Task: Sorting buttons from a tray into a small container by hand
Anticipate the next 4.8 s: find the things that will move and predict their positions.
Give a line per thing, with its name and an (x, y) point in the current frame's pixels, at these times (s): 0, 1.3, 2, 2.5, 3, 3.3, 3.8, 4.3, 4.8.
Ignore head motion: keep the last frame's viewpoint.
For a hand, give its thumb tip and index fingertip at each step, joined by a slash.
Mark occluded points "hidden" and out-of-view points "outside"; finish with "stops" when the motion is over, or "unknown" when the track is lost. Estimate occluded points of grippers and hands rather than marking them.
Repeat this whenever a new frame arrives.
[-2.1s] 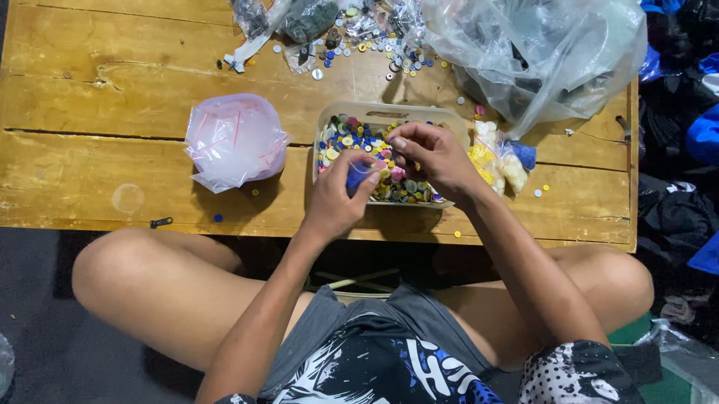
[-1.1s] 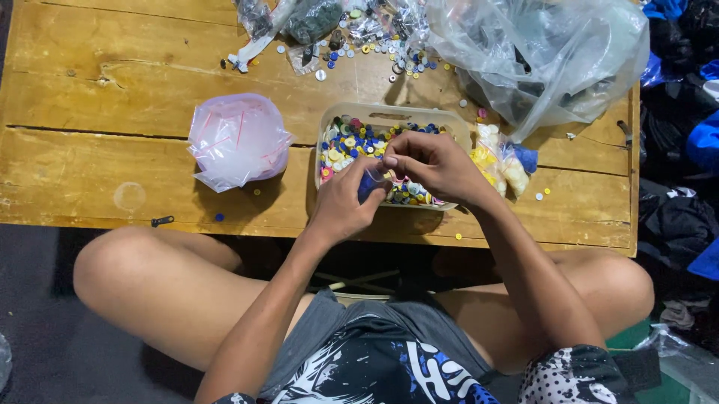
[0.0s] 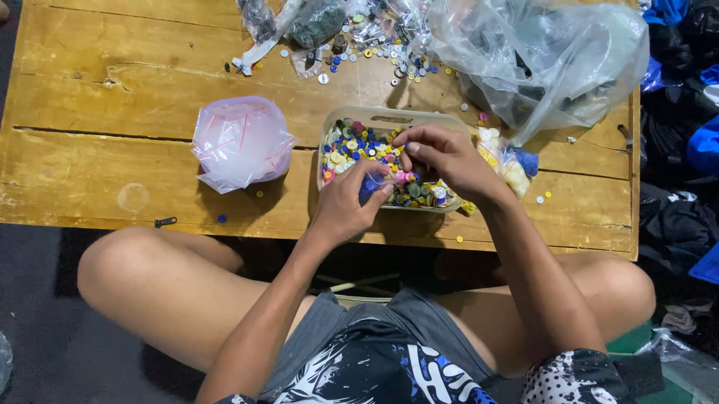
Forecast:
right hand: (410, 148)/(395, 145) (406, 154)/(387, 151) (422, 146)/(408, 131) (415, 145)/(404, 127) (407, 156)/(403, 142) (422, 151)/(408, 139) (392, 169)/(376, 149) (417, 156)/(405, 129) (410, 153)/(393, 117)

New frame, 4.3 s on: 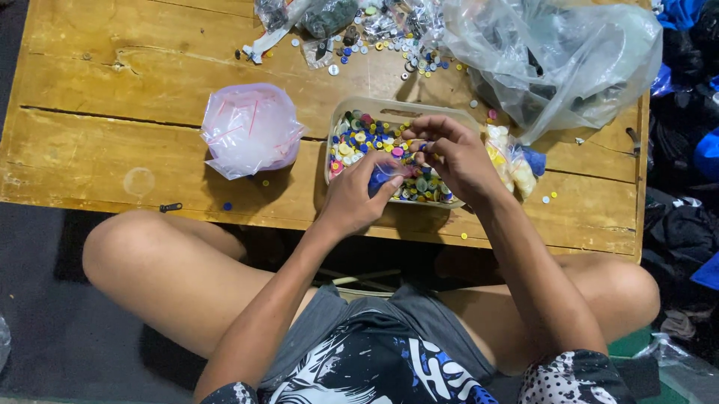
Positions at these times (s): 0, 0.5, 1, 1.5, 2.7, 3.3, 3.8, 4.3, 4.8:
right hand: (426, 150)/(415, 122) (420, 146)/(404, 109) (411, 143)/(392, 116) (419, 157)/(408, 126) (424, 149)/(413, 118) (415, 149)/(413, 109) (400, 139)/(397, 106) (394, 145)/(390, 108) (421, 127)/(417, 105)

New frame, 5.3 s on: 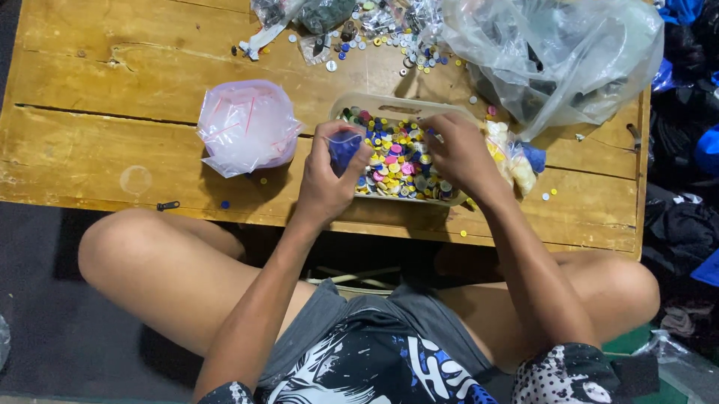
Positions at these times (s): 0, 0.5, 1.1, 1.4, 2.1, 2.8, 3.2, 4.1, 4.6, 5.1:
small clear zip bag of blue buttons: (344, 150) (348, 140) (344, 143) (351, 146) (352, 155) (375, 163) (378, 165) (385, 156) (368, 149) (372, 159)
left hand: (368, 148)/(351, 127) (376, 155)/(345, 114) (365, 143)/(357, 122) (373, 146)/(361, 133) (373, 145)/(373, 143) (397, 169)/(382, 148) (395, 178)/(392, 153) (390, 173)/(389, 151) (388, 158)/(382, 134) (398, 169)/(381, 143)
right hand: (428, 136)/(419, 126) (400, 157)/(391, 140) (420, 138)/(409, 124) (399, 149)/(387, 135) (415, 139)/(410, 126) (400, 139)/(390, 129) (397, 146)/(383, 140) (405, 147)/(392, 139) (414, 173)/(406, 161) (425, 146)/(413, 139)

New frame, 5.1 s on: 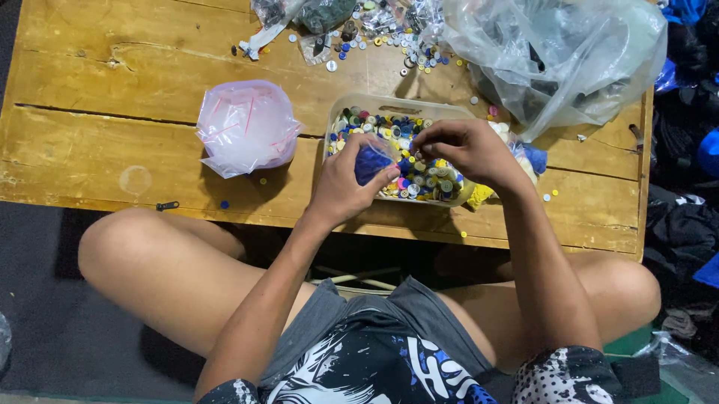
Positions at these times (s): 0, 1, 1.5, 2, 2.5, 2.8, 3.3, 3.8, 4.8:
left hand: (397, 172)/(381, 145) (396, 173)/(381, 161) (397, 174)/(383, 160) (395, 174)/(383, 160) (397, 176)/(383, 161) (402, 179)/(389, 155) (406, 181)/(392, 159) (392, 169)/(378, 142) (390, 158)/(383, 138)
right hand: (425, 148)/(413, 141) (411, 158)/(408, 148) (413, 149)/(411, 139) (409, 151)/(415, 141) (422, 120)/(423, 133) (436, 143)/(411, 126) (414, 138)/(407, 123) (415, 169)/(408, 160) (415, 166)/(414, 157)

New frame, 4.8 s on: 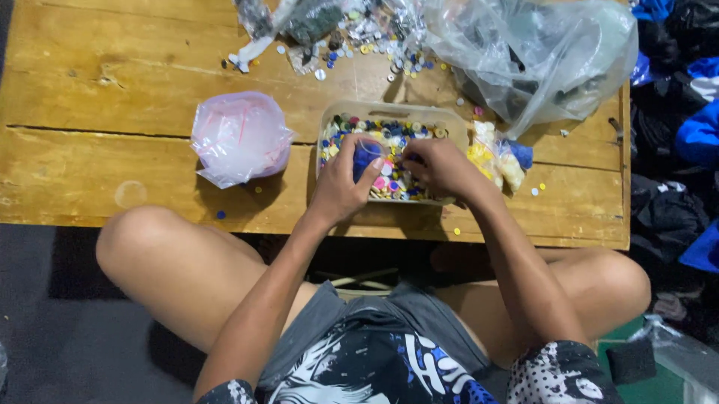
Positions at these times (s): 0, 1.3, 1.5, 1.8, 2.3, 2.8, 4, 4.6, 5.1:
small clear zip bag of blue buttons: (366, 158) (378, 168) (362, 148) (354, 137) (356, 145) (352, 153) (365, 162) (360, 158) (369, 162)
left hand: (382, 161)/(374, 142) (397, 184)/(388, 153) (369, 163)/(371, 134) (366, 145)/(350, 121) (368, 149)/(358, 132) (371, 151)/(362, 134) (387, 174)/(376, 147) (376, 157)/(366, 144) (384, 169)/(376, 149)
right hand: (406, 168)/(405, 159) (412, 145)/(397, 133) (422, 144)/(415, 135) (372, 162)/(359, 149) (404, 152)/(398, 143) (408, 144)/(403, 134) (401, 145)/(392, 134) (391, 153)/(385, 145) (394, 145)/(392, 133)

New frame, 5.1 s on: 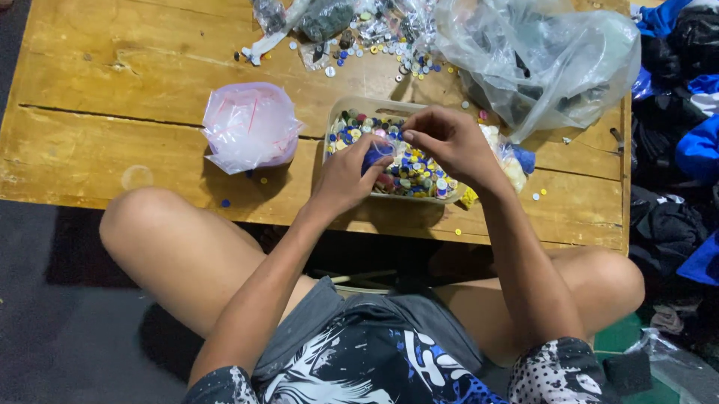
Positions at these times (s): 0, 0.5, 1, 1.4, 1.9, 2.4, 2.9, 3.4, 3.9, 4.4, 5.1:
small clear zip bag of blue buttons: (377, 155) (376, 151) (385, 155) (382, 155) (384, 155) (379, 156) (356, 136) (355, 135) (355, 138) (356, 139) (371, 149)
left hand: (392, 162)/(384, 143) (377, 164)/(388, 134) (386, 175)/(392, 141) (382, 171)/(386, 157) (393, 172)/(385, 155) (389, 172)/(392, 143) (380, 138)/(368, 127) (373, 131)/(365, 128) (372, 133)/(366, 130) (372, 135)/(365, 132) (390, 149)/(384, 135)
right hand: (403, 138)/(401, 127) (396, 162)/(384, 145) (401, 143)/(390, 138) (398, 148)/(388, 140) (403, 143)/(391, 138) (401, 150)/(384, 140) (409, 142)/(400, 135) (396, 150)/(395, 144) (396, 144)/(393, 134) (391, 149)/(386, 143) (398, 125)/(390, 116)

